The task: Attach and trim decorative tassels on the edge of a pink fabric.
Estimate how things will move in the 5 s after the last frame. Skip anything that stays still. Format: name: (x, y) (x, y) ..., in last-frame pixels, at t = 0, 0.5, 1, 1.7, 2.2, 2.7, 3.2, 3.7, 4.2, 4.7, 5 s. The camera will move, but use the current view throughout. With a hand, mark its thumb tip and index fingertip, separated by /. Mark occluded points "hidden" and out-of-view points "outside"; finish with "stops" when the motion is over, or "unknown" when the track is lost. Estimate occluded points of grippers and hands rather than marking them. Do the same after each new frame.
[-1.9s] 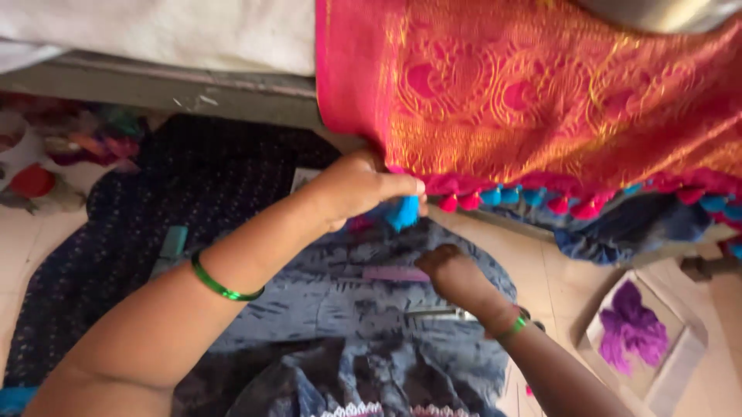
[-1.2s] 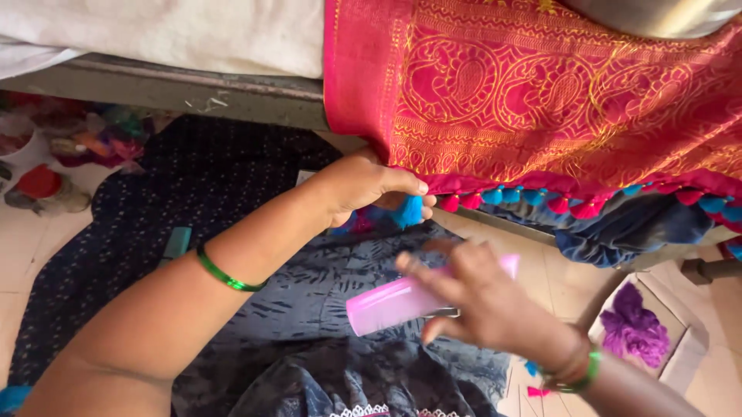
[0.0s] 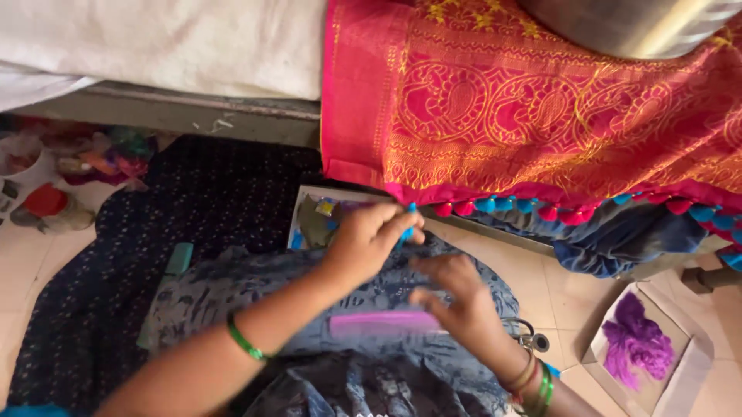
blue thread tassel: (408, 225) (420, 230) (407, 240) (414, 240) (423, 233) (417, 234) (419, 235) (415, 231) (406, 244) (390, 214) (392, 218)
thin gold thread: hidden hidden hidden hidden (466, 234) (447, 241) (429, 247) (413, 253) (430, 215) (427, 222) (425, 225)
left hand: (413, 220)/(420, 225) (419, 228)/(417, 222) (416, 221)/(424, 227) (424, 226)/(426, 228) (425, 220)/(436, 225) (410, 211)/(422, 215) (416, 216)/(428, 221) (414, 220)/(423, 225) (416, 230)/(410, 238) (401, 212)/(401, 203) (411, 216)/(406, 208)
right hand: (413, 298)/(413, 266) (432, 220)/(420, 224) (535, 239)/(529, 237) (490, 236)/(487, 235) (455, 272)/(456, 268) (651, 306)/(648, 301) (414, 260)/(443, 245) (407, 272)/(423, 241) (450, 211)/(448, 204) (399, 190)/(395, 181) (415, 186)/(410, 166)

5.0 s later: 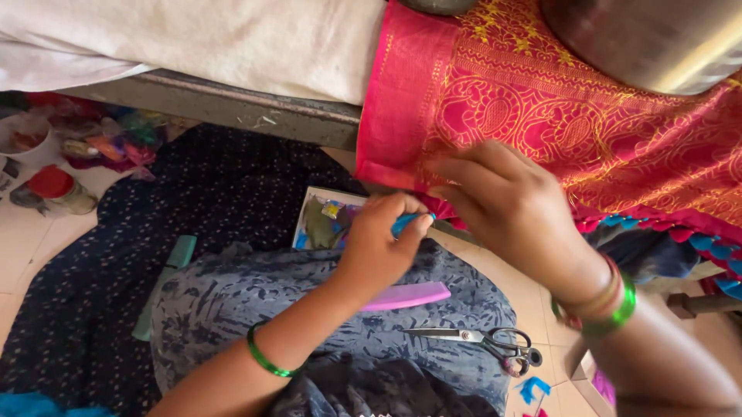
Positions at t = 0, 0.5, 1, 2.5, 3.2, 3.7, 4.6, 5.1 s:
blue thread tassel: (408, 222) (424, 223) hidden (454, 212) (450, 220) (449, 220) (444, 217) (464, 213)
thin gold thread: (441, 231) (437, 236) hidden hidden hidden hidden (427, 208) (442, 220)
right hand: (441, 192)/(439, 173) (465, 259)/(454, 248) (442, 204)/(432, 193) (446, 217)/(445, 216) (442, 218)/(437, 219) (442, 215)/(435, 216) (438, 217)/(436, 217) (451, 226)/(451, 219)

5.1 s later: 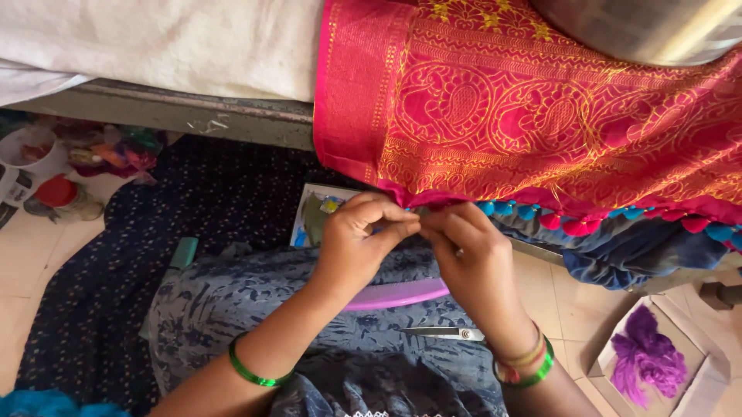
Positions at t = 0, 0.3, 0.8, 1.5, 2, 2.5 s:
thin gold thread: (420, 220) (417, 216) (418, 222) (419, 230) (419, 213) (410, 208)
left hand: (414, 227)/(410, 220) (412, 227)/(408, 222) (407, 226)/(403, 222) (421, 255)/(415, 245) (400, 223)/(404, 207) (395, 200)/(390, 204)
right hand: (430, 226)/(430, 219) (431, 217)/(428, 205) (426, 221)/(422, 209) (424, 237)/(428, 232) (441, 217)/(442, 211) (449, 225)/(427, 212)

